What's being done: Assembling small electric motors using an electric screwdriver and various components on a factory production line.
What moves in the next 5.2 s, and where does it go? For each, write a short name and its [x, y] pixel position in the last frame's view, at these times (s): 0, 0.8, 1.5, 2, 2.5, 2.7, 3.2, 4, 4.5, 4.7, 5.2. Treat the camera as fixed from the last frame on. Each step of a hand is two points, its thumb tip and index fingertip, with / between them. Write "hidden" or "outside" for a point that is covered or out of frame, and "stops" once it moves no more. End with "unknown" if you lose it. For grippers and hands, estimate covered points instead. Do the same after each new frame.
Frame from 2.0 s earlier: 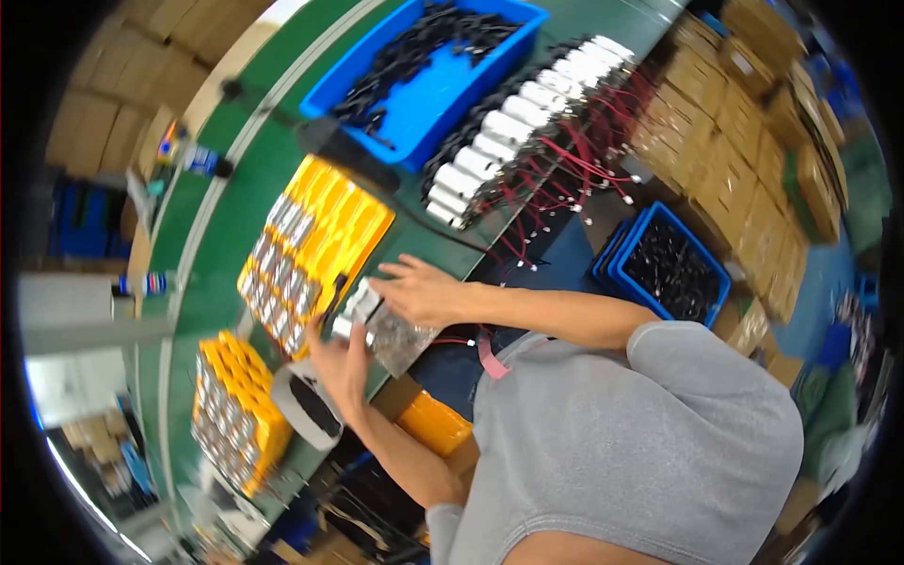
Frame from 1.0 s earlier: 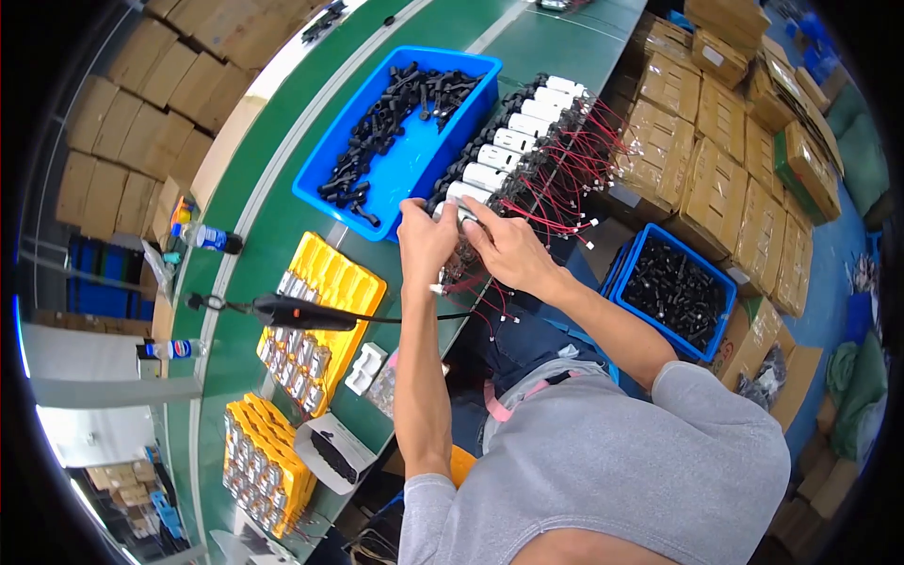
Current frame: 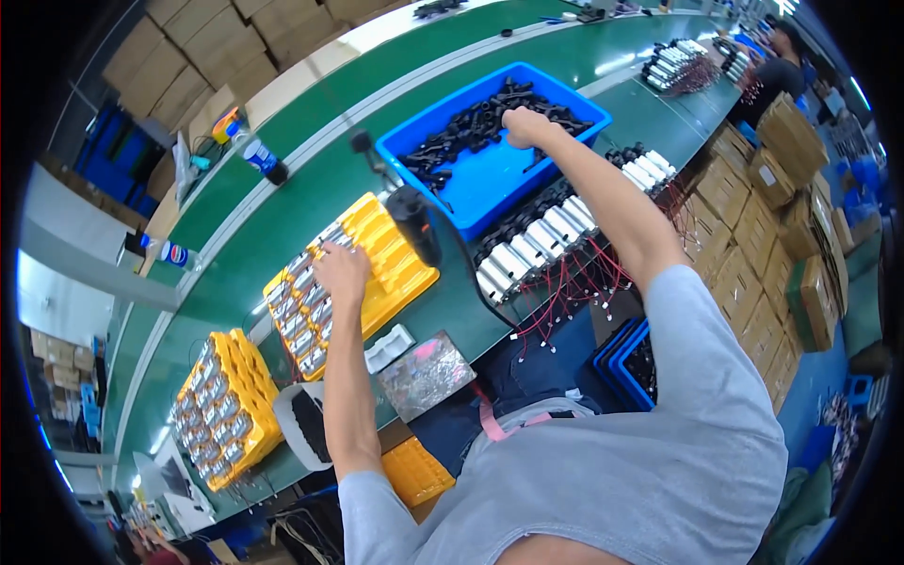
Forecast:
silver cylindrical motor: [323, 339] [295, 431] [432, 416] [439, 436] [433, 426] [435, 426] [439, 407] [396, 344] [402, 357] stops
black plastic connecting arm: hidden hidden [535, 291] [432, 401] [428, 389] [426, 387] [430, 379] [390, 322] [396, 327] [393, 330] [385, 342]
left hand: [358, 246]/[329, 250] [302, 427]/[306, 422] [454, 410]/[445, 398] [471, 431]/[444, 413] [458, 418]/[432, 413] [460, 421]/[437, 415] [461, 404]/[439, 403] [412, 340]/[396, 353] [411, 366]/[386, 367] [312, 419]/[298, 419] [317, 427]/[314, 429]
right hand: [514, 135]/[512, 127] [529, 131]/[523, 129] [559, 245]/[500, 258] [434, 403]/[414, 390] [419, 386]/[413, 383] [420, 386]/[411, 382] [430, 386]/[420, 373] [390, 328]/[387, 324] [400, 330]/[397, 329] [405, 329]/[385, 324] [530, 240]/[514, 204]

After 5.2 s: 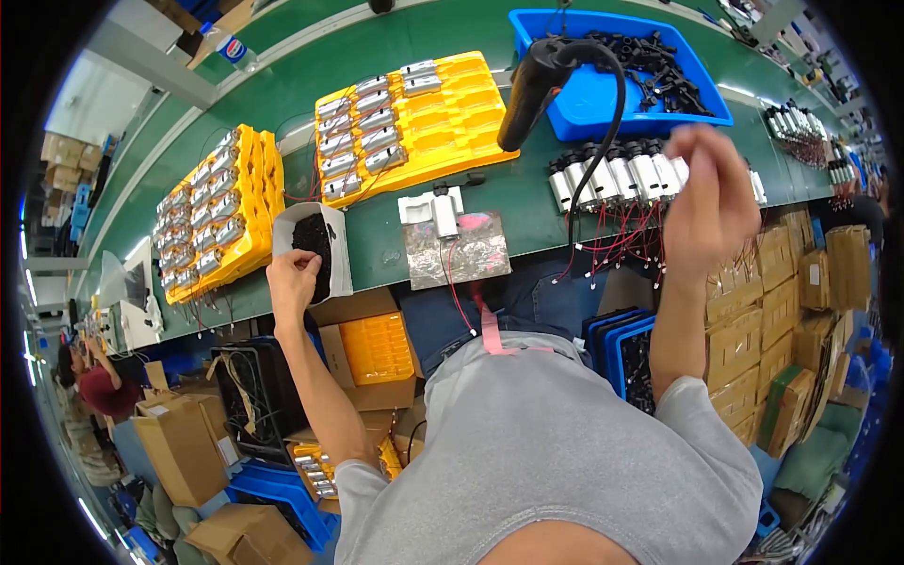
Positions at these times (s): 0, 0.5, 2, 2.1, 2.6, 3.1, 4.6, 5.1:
silver cylindrical motor: [445, 216] [445, 216] [445, 216] [445, 216] [445, 216] [445, 216] [445, 216] [450, 242]
black plastic connecting arm: [455, 185] [455, 185] hidden hidden hidden hidden hidden [460, 205]
black electric screwdriver: [530, 96] [494, 106] [458, 122] [454, 114] [433, 109] [415, 115] [483, 89] [588, 77]
left hand: [315, 258]/[310, 259] [429, 201]/[422, 199] [442, 198]/[434, 191] [443, 195]/[435, 187] [452, 202]/[443, 184] [454, 205]/[443, 186] [466, 219]/[436, 187] [474, 256]/[448, 209]
right hand: [683, 156]/[689, 116] [451, 128]/[461, 90] [416, 148]/[422, 120] [411, 142]/[418, 115] [401, 138]/[412, 116] [392, 144]/[400, 122] [436, 128]/[442, 89] [530, 300]/[549, 272]

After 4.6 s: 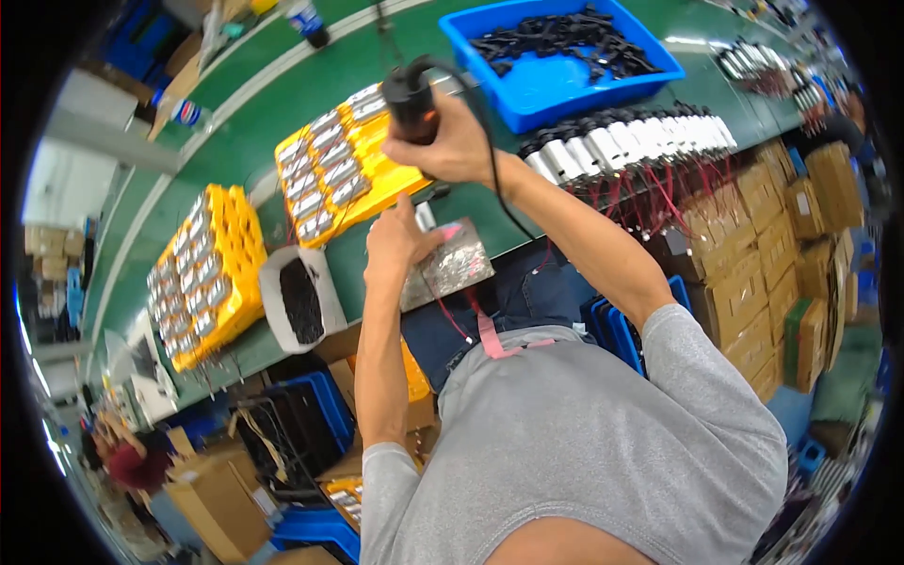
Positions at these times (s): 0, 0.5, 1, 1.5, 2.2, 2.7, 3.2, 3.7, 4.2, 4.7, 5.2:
silver cylindrical motor: [425, 218] [432, 257] [573, 148] [585, 151] hidden hidden hidden hidden hidden hidden hidden
silver cylindrical motor: hidden hidden hidden hidden hidden hidden hidden hidden hidden [310, 125] [431, 327]
black plastic connecting arm: hidden [424, 223] [570, 113] hidden hidden hidden hidden hidden hidden hidden hidden
black plastic connecting arm: hidden hidden hidden hidden hidden hidden hidden hidden [407, 189] [443, 216] [498, 262]
black electric screwdriver: [411, 109] [470, 102] stops
left hand: [439, 233]/[404, 209] [449, 268]/[415, 228] [589, 146]/[538, 119] [601, 182]/[568, 151] [382, 104]/[348, 99] [376, 112]/[343, 101] [394, 118]/[356, 114] [401, 127]/[361, 117] [393, 130]/[357, 136] [278, 95]/[319, 110] [446, 319]/[455, 339]
right hand: [384, 154]/[383, 115] [511, 299]/[521, 269] [574, 190]/[595, 152] [590, 196]/[608, 161] [522, 62]/[521, 47] [479, 84]/[487, 73] [504, 36]/[515, 35] [485, 269]/[463, 245] [392, 159]/[402, 132] [392, 161]/[409, 146] [469, 254]/[474, 274]

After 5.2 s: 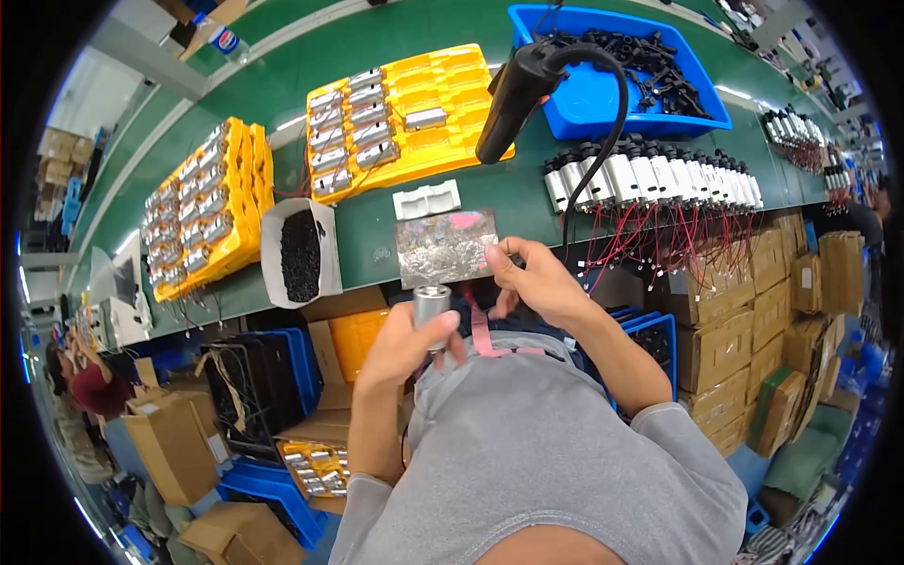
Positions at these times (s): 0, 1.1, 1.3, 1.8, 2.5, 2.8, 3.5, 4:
silver cylindrical motor: [432, 314] [468, 310] [465, 306] [457, 290] [439, 253] [437, 212] [436, 206] [446, 215]
black plastic connecting arm: [514, 263] [486, 268] [493, 264] [485, 263] [451, 216] [445, 183] [435, 184] hidden
left hand: [451, 310]/[453, 331] [491, 319]/[469, 293] [471, 312]/[452, 279] [442, 298]/[449, 261] [459, 263]/[426, 240] [459, 224]/[431, 210] [458, 218]/[433, 215] [361, 225]/[339, 218]
right hand: [488, 248]/[486, 269] [492, 283]/[472, 254] [492, 283]/[474, 255] [485, 280]/[471, 250] [456, 225]/[437, 203] [449, 188]/[435, 180] [439, 184]/[430, 180] [460, 191]/[441, 180]

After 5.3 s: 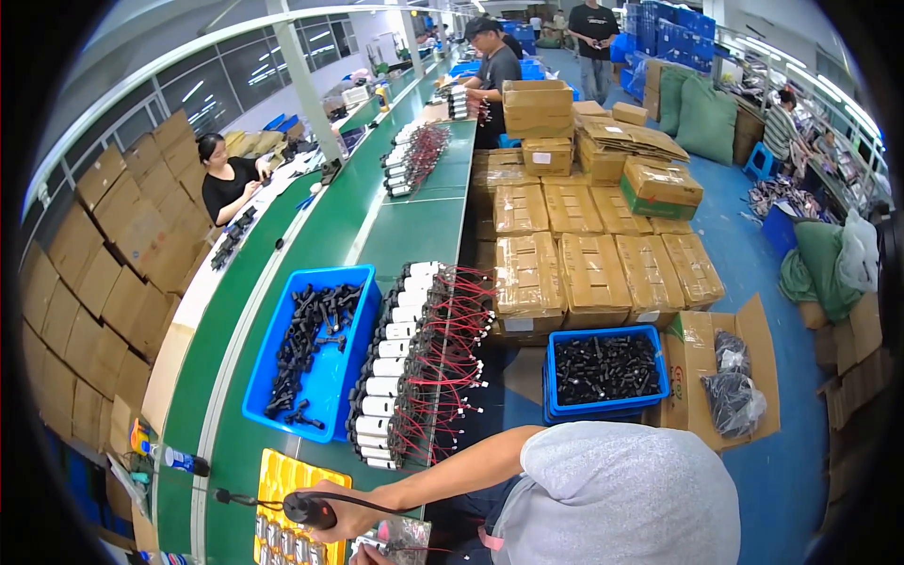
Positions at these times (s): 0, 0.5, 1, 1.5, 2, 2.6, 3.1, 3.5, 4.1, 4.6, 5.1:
silver cylindrical motor: [359, 547] [359, 547] [359, 547] [359, 547] [359, 547] [359, 547] [359, 547] [359, 547] [360, 549] [393, 363] [403, 310]
black plastic connecting arm: hidden hidden hidden hidden hidden hidden hidden [356, 508] [344, 533] [368, 342] hidden
black electric screwdriver: [311, 511] [323, 523] [291, 529] [277, 541] [281, 533] [285, 542] [289, 541] [284, 480] stops
left hand: [367, 545]/[362, 542] [381, 535]/[376, 536] [366, 526]/[361, 528] [368, 534]/[355, 535] [369, 532]/[356, 534] [371, 531]/[342, 526] [366, 529]/[345, 524] [386, 531]/[349, 536] [380, 542]/[345, 543] [393, 356]/[363, 361] [383, 311]/[393, 317]
right hand: [316, 536]/[302, 516] [330, 550]/[316, 535] [312, 552]/[289, 538] [293, 559]/[279, 548] [297, 554]/[276, 537] [301, 558]/[289, 548] [301, 556]/[288, 545] [296, 505]/[272, 484] [410, 538]/[384, 524] [419, 383]/[406, 352] [417, 316]/[418, 300]

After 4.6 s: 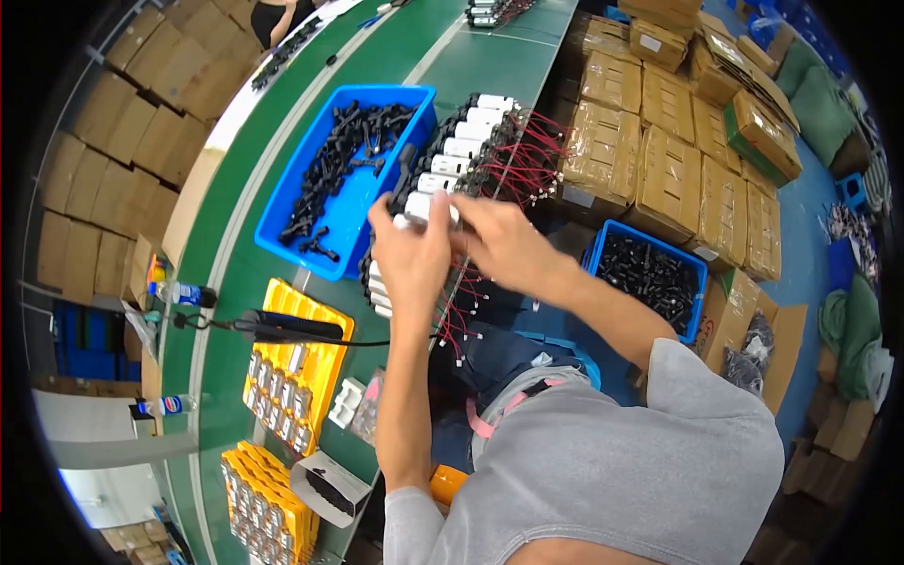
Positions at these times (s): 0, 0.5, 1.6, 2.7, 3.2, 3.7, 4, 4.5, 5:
silver cylindrical motor: [427, 209] [454, 147] hidden hidden hidden hidden hidden hidden hidden
silver cylindrical motor: [297, 359] hidden [304, 352] [357, 462] [399, 454] [389, 436] [386, 422] [385, 423] [371, 422]
black plastic connecting arm: hidden hidden hidden [386, 434] [367, 429] [377, 405] [386, 394] [365, 398] [354, 400]
left hand: [428, 199]/[392, 198] [431, 143]/[441, 153] [315, 351]/[301, 354] [347, 461]/[369, 443] [412, 451]/[396, 444] [400, 445]/[369, 436] [388, 436]/[366, 424] [408, 427]/[377, 426] [392, 427]/[367, 432]
right hand: [452, 240]/[446, 198] [469, 158]/[475, 140] [327, 246]/[336, 235] [380, 428]/[372, 433] [364, 434]/[361, 428] [370, 415]/[371, 401] [375, 404]/[384, 397] [366, 405]/[364, 397] [353, 403]/[356, 397]

